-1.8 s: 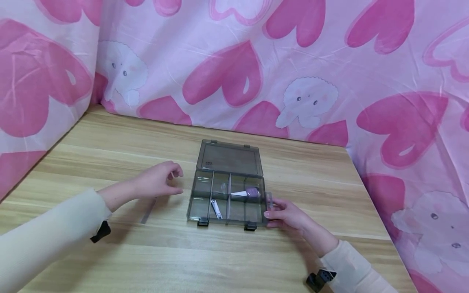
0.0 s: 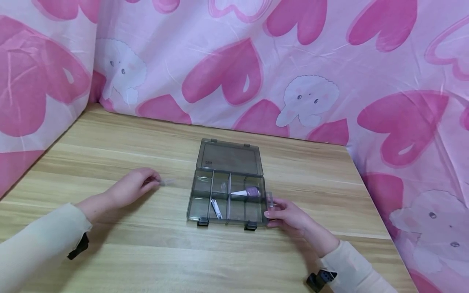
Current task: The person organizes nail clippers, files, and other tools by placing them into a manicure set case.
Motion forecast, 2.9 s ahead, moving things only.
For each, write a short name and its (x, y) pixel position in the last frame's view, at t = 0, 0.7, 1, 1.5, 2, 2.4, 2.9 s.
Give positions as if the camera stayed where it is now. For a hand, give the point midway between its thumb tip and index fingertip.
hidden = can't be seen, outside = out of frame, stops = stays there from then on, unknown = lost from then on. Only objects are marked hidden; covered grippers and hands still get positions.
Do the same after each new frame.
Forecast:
translucent nail file: (163, 182) (172, 177) (179, 178) (200, 181) (223, 189) (238, 195) (248, 200)
left hand: (157, 184) (166, 179) (172, 180) (194, 184) (218, 191) (234, 197) (244, 203)

